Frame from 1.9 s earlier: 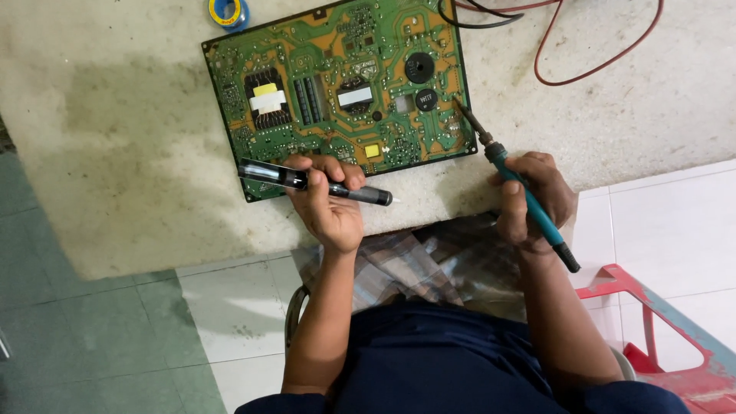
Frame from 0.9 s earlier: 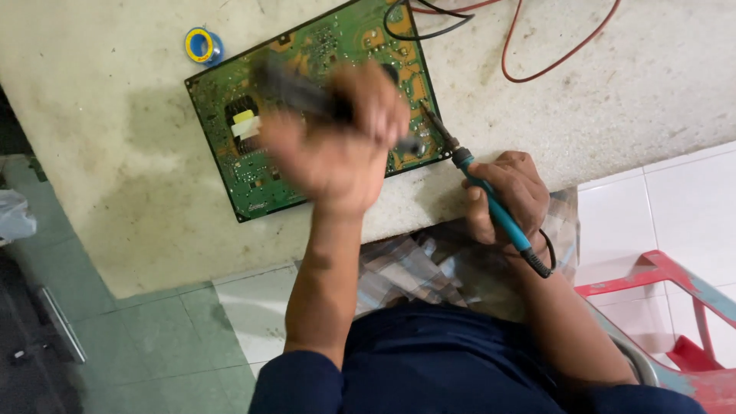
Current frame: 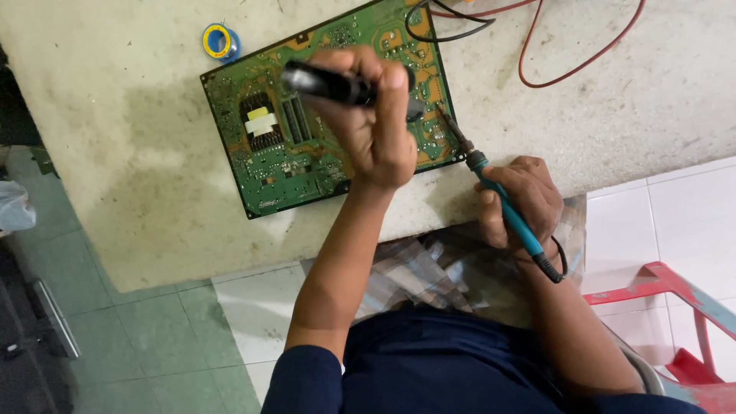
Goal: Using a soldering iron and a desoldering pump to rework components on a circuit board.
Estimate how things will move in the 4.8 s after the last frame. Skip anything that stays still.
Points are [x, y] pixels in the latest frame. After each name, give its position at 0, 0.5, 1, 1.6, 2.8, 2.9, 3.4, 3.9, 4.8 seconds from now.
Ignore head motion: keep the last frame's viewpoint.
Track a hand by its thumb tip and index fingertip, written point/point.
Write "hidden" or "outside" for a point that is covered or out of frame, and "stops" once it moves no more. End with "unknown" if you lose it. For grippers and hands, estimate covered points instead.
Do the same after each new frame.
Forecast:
teal soldering iron: [498, 194] [495, 188] [506, 167] [494, 167] [523, 165] [519, 165] [514, 167] stops
black desoldering pump: [354, 91] [385, 60] [317, 152] [345, 198] [175, 183] [192, 187] stops
left hand: [395, 77]/[355, 67] [423, 51]/[393, 38] [319, 151]/[324, 126] [334, 186]/[341, 181] [127, 184]/[133, 176] [150, 186]/[155, 181] [164, 175]/[161, 168] stops
right hand: [491, 191]/[486, 175] [490, 189]/[487, 175] [497, 158]/[495, 141] [480, 165]/[476, 144] [527, 176]/[532, 152] [524, 177]/[529, 152] [518, 179]/[524, 155] stops

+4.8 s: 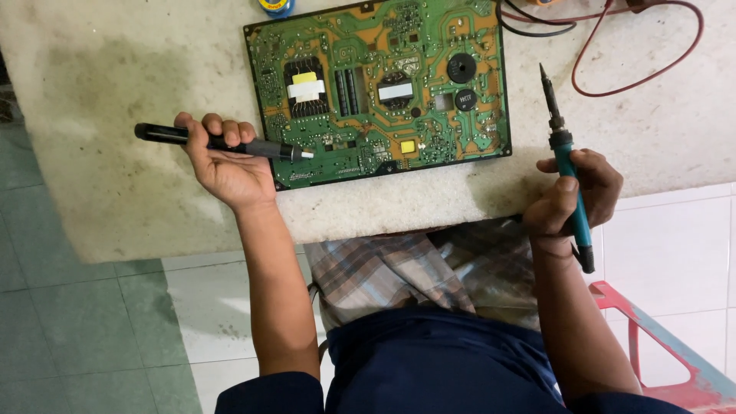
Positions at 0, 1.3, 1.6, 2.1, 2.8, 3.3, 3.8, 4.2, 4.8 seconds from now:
teal soldering iron: [566, 168] [563, 169] [562, 170] [558, 193] [532, 201] [528, 199] [538, 202] stops
black desoldering pump: [222, 143] [223, 143] [222, 143] [152, 183] [298, 195] [423, 108] [445, 107] [405, 242] [400, 204]
left hand: [193, 125]/[192, 123] [194, 125]/[191, 121] [195, 125]/[192, 123] [87, 192]/[88, 154] [265, 192]/[270, 167] [455, 101]/[436, 83] [475, 100]/[468, 91] [364, 300]/[426, 258] [409, 203]/[392, 180]
right hand: [572, 178]/[576, 157] [569, 177]/[575, 157] [568, 178]/[573, 158] [563, 195]/[558, 175] [524, 203]/[519, 179] [525, 202]/[516, 185] [536, 204]/[527, 188] [535, 200]/[536, 182] [531, 198]/[529, 181]

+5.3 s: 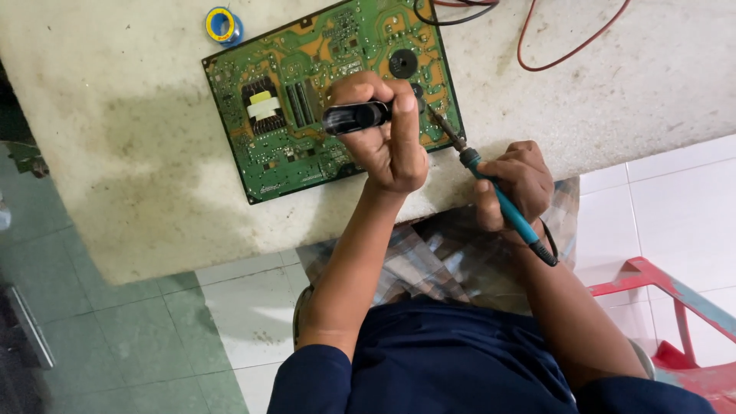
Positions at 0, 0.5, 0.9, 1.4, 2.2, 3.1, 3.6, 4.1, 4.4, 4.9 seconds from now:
teal soldering iron: [490, 185] [493, 184] [492, 181] [491, 180] [542, 134] [526, 148] stops
black desoldering pump: [368, 114] [340, 173] [343, 190] [362, 107] [199, 163] [157, 179] stops
left hand: [401, 101]/[375, 96] [373, 183]/[359, 168] [357, 185]/[344, 172] [392, 91]/[361, 86] [177, 147]/[158, 162] [129, 174]/[113, 183] [131, 172]/[114, 180] stops
right hand: [485, 180]/[485, 171] [487, 179]/[485, 169] [483, 177]/[481, 158] [484, 172]/[482, 163] [552, 142]/[557, 123] [532, 149]/[536, 137] stops

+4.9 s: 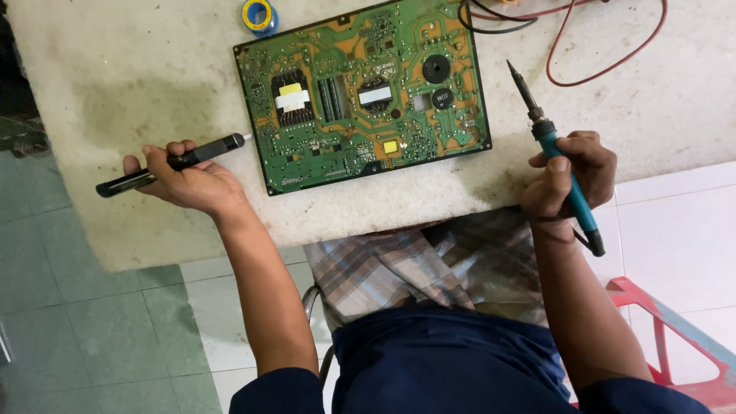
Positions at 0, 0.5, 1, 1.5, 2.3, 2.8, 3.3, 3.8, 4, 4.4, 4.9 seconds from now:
teal soldering iron: [555, 159] [555, 158] [554, 159] [554, 159] [553, 158] [549, 157] [503, 163] [487, 159] [487, 159] [487, 163] [499, 166]
black desoldering pump: [174, 163] [172, 164] [173, 163] [173, 163] [172, 164] [169, 164] [122, 200] [132, 202] [170, 169] [359, 54] [360, 52]
left hand: [150, 155]/[133, 161] [148, 153]/[132, 160] [149, 153]/[134, 161] [149, 153]/[133, 160] [148, 154]/[134, 161] [128, 165]/[140, 165] [35, 278]/[134, 201] [96, 200]/[59, 183] [167, 156]/[122, 146] [391, 45]/[360, 27] [394, 42]/[366, 28]
right hand: [564, 157]/[566, 146] [562, 157]/[566, 146] [559, 158]/[562, 147] [560, 158]/[562, 148] [559, 156]/[563, 145] [555, 153]/[557, 141] [486, 155]/[490, 143] [468, 157]/[470, 139] [467, 156]/[471, 139] [469, 157]/[471, 141] [488, 164]/[491, 152]

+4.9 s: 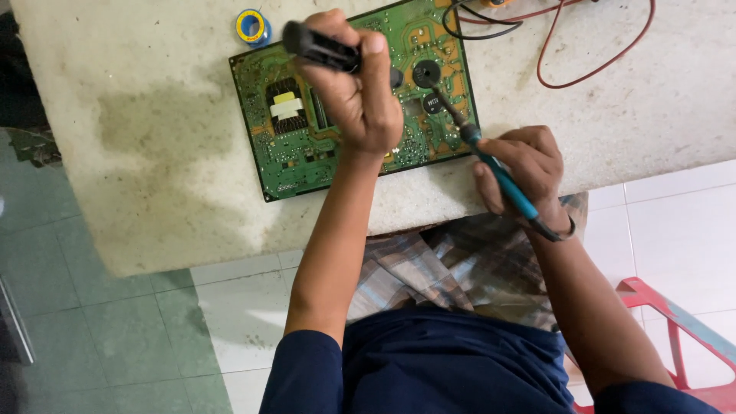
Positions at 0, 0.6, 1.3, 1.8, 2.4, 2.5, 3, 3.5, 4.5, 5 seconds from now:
teal soldering iron: [492, 164] [482, 170] [481, 164] [483, 167] [469, 162] [471, 161] [466, 159] stops
black desoldering pump: [343, 56] [353, 188] [354, 72] [376, 47] [189, 202] [186, 228] [210, 234] [212, 203] [302, 88] [289, 159]
left hand: [377, 46]/[347, 33] [356, 178]/[347, 161] [388, 57]/[343, 43] [409, 42]/[381, 18] [153, 195]/[148, 180] [136, 246]/[181, 219] [158, 277]/[232, 223] [191, 199]/[165, 185] [321, 67]/[284, 56] [278, 148]/[286, 139]
right hand: [481, 163]/[484, 151] [470, 173]/[468, 155] [468, 161]/[469, 149] [469, 160]/[468, 149] [454, 160]/[458, 146] [455, 158]/[455, 139] [447, 154]/[450, 135] [446, 159]/[447, 139] [449, 159]/[452, 141] [444, 158]/[443, 136]

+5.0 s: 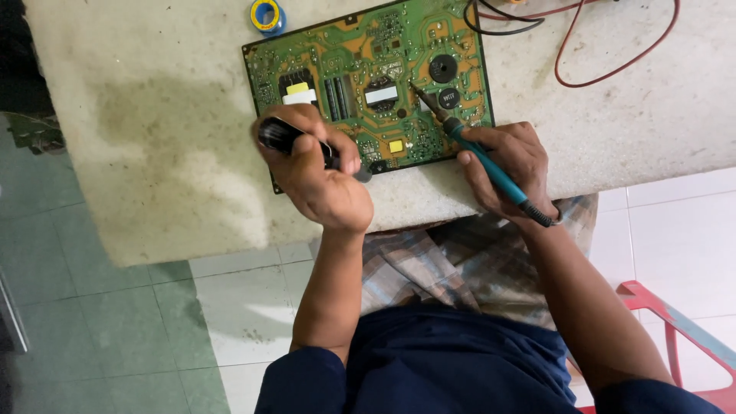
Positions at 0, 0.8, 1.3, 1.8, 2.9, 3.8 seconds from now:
teal soldering iron: [480, 155] [477, 155] [688, 81] [690, 71] [661, 97] [661, 98]
black desoldering pump: [311, 149] [360, 57] [143, 112] [161, 121] [151, 118] [152, 121]
left hand: [300, 138]/[308, 129] [386, 43]/[354, 23] [109, 103]/[75, 111] [133, 111]/[115, 113] [127, 101]/[136, 102] [126, 105]/[134, 101]
right hand: [461, 154]/[461, 132] [460, 154]/[466, 135] [674, 109]/[701, 87] [667, 88]/[644, 78] [650, 91]/[648, 76] [650, 91]/[651, 77]

